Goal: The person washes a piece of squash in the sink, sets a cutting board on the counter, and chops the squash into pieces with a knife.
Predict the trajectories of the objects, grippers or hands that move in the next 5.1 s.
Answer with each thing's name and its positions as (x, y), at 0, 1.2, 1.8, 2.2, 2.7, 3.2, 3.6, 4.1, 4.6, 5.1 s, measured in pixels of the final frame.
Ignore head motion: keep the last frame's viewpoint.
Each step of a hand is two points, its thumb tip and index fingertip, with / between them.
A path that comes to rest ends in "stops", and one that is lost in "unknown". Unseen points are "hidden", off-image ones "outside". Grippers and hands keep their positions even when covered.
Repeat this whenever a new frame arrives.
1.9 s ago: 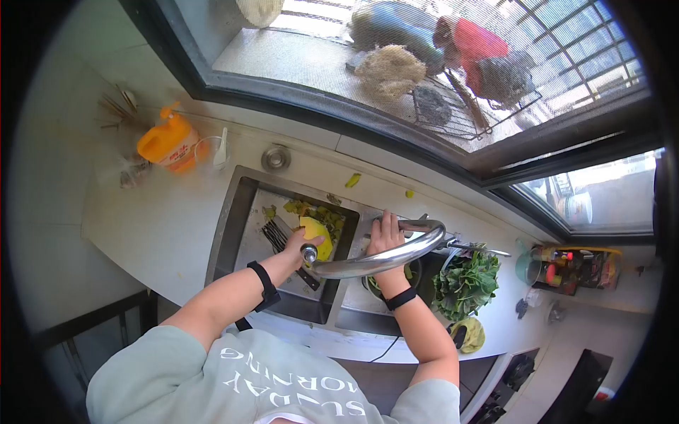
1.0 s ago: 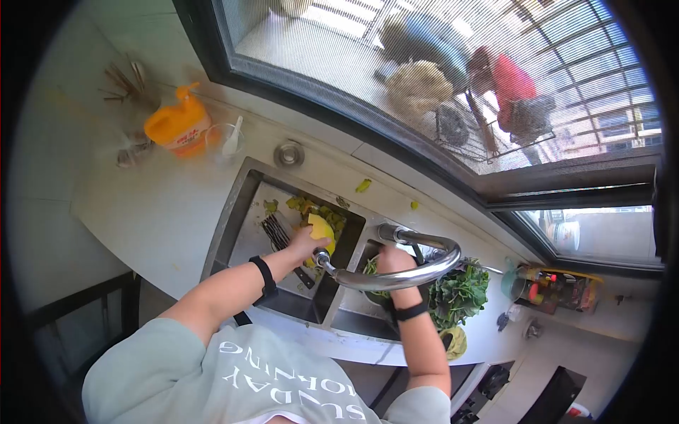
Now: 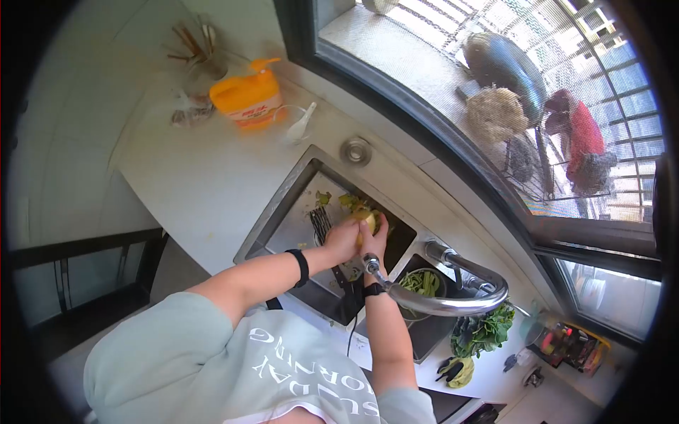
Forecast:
peeled yellow squash half: (365, 224) (347, 231) (363, 249) (361, 253) (353, 258) (361, 263) (351, 268) (351, 257) (349, 253) (340, 256)
orange dish soap pump bottle: (247, 99) (247, 99) (247, 99) (247, 99) (247, 99) (247, 99) (247, 99) (247, 87) (252, 73) (252, 73)
clear plastic cup with white spoon: (293, 126) (293, 126) (293, 126) (293, 126) (293, 126) (295, 127) (301, 118) (307, 117) stops
left hand: (364, 243)/(361, 229) (353, 260)/(352, 252) (199, 227)/(181, 211) (317, 253)/(318, 226) (274, 182)/(263, 155) (287, 126)/(270, 123) (296, 124)/(289, 114) (247, 98)/(256, 111) (240, 111)/(230, 98) (302, 188)/(312, 159)
right hand: (364, 221)/(377, 210) (363, 240)/(365, 231) (374, 255)/(379, 249) (372, 262)/(380, 254) (361, 267)/(370, 259) (372, 274)/(380, 267) (361, 278)/(370, 270) (361, 268)/(371, 259) (360, 263)/(370, 254) (351, 264)/(360, 256)

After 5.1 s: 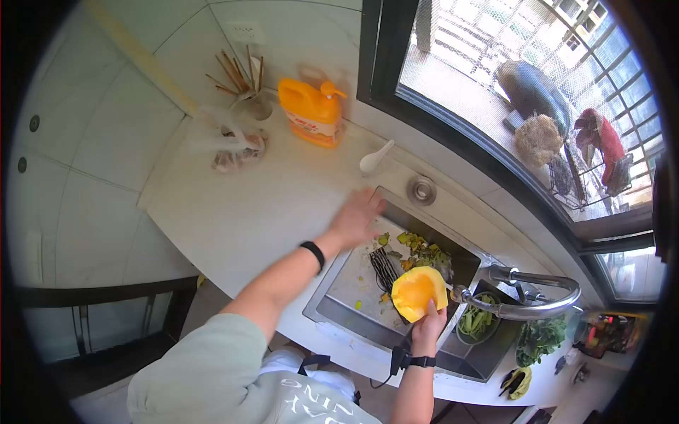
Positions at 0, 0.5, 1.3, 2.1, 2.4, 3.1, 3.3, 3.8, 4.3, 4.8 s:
peeled yellow squash half: (419, 294) (429, 285) (429, 295) (433, 288) (435, 272) (436, 273) (437, 278) (427, 286) (425, 277) (444, 283)
left hand: (381, 231)/(388, 201) (427, 280)/(426, 272) (421, 326)/(426, 311) (433, 291)/(435, 273) (431, 283)/(429, 257) (429, 276)/(430, 253) (432, 276)/(435, 258) (416, 277)/(422, 265) (417, 271)/(420, 257) (441, 277)/(442, 263)
right hand: (431, 299)/(438, 290) (438, 297)/(448, 284) (440, 306)/(447, 289) (451, 290)/(454, 286) (433, 283)/(432, 285) (429, 279)/(427, 278) (413, 294)/(421, 286) (415, 305)/(426, 305) (511, 293)/(510, 297) (499, 283)/(506, 281)

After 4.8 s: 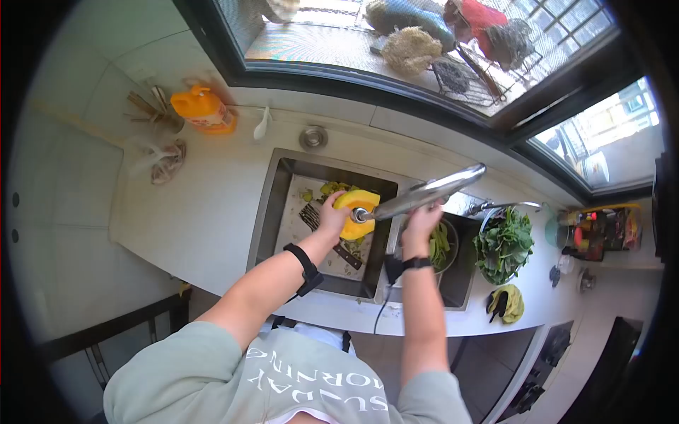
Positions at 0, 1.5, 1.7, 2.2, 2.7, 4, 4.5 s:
peeled yellow squash half: (356, 213) (335, 220) (300, 216) (276, 240) (290, 245) (304, 243) (297, 256)
patterned cleaver with black handle: (325, 231) (325, 231) (325, 231) (312, 220) (287, 234) (274, 269) (340, 234)
chrome faucet lever: (437, 201) hidden hidden hidden hidden (453, 202) (453, 202)
left hand: (350, 207)/(349, 195) (323, 217)/(328, 208) (294, 208)/(297, 202) (268, 234)/(268, 224) (286, 250)/(286, 238) (298, 286)/(307, 263) (286, 296)/(286, 267)
right hand: (419, 199)/(427, 195) (361, 209)/(348, 206) (348, 223)/(348, 222) (335, 244)/(340, 240) (333, 259)/(329, 242) (329, 286)/(313, 263) (355, 269)/(358, 256)

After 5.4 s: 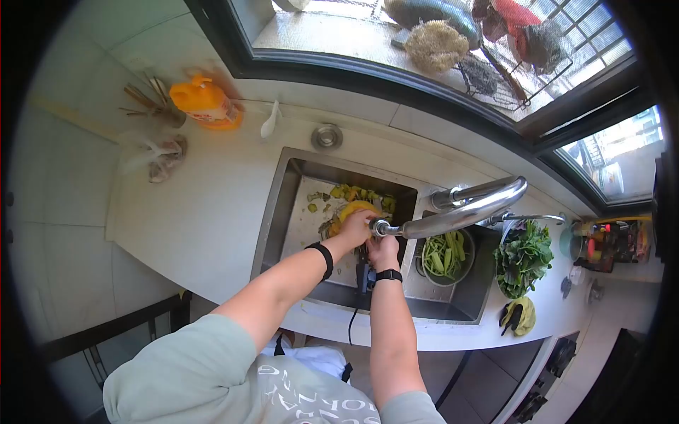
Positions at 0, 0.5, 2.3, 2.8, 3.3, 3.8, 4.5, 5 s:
peeled yellow squash half: (352, 217) (338, 231) stops
left hand: (371, 225)/(376, 217) (257, 224)/(267, 199) unknown
right hand: (382, 228)/(378, 223) (479, 236)/(487, 221) unknown

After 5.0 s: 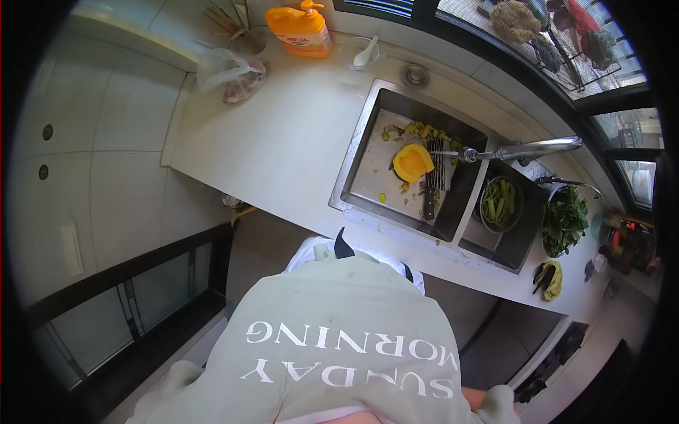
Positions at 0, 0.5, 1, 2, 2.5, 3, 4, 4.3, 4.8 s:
round wooden cutting board: outside outside outside outside outside outside (365, 132) (409, 157) (402, 159)
left hand: (233, 344)/(234, 336) (235, 361)/(237, 353) unknown
right hand: (424, 361)/(415, 350) (434, 366)/(421, 355) (473, 323)/(456, 307) (597, 186)/(598, 181) (580, 203)/(581, 198) (584, 222)/(586, 218) (421, 170)/(404, 164) (465, 183)/(456, 174) (464, 148)/(458, 143)

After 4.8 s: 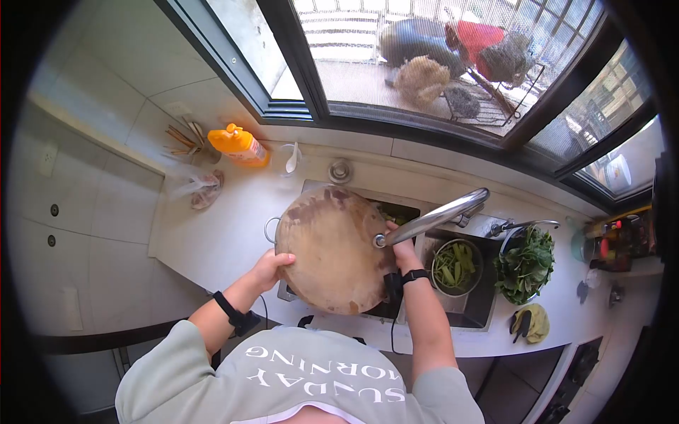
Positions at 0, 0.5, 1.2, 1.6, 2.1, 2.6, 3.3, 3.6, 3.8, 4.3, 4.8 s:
peeled yellow squash half: (358, 249) (358, 249) (358, 249) (358, 249) (358, 249) (358, 249) (351, 248) (354, 243) (366, 245) (385, 228) (363, 241)
patterned cleaver with black handle: (378, 254) (378, 254) (378, 254) (378, 254) (378, 254) (378, 254) (378, 254) (378, 254) (378, 254) (379, 230) (386, 277)
round wooden cutting board: (334, 250) (319, 250) (319, 255) (320, 255) (300, 265) (244, 249) (252, 251) stops
left hand: (293, 257)/(303, 250) (298, 260)/(301, 258) (293, 268)/(296, 263) (300, 269)/(303, 265) (256, 281)/(265, 272) (209, 277)/(217, 271) (276, 281)/(282, 277) (349, 233)/(359, 242) (370, 229)/(372, 235) (394, 245)/(386, 232) (369, 235)/(376, 234)
right hand: (388, 229)/(385, 225) (363, 236)/(351, 240) (382, 234)/(375, 233) (365, 238)/(357, 239) (340, 259)/(345, 239) (368, 222)/(363, 227) (359, 237)/(363, 229) (359, 251)/(369, 240) (366, 263)/(375, 252) (368, 270)/(378, 264) (379, 279)/(378, 288)

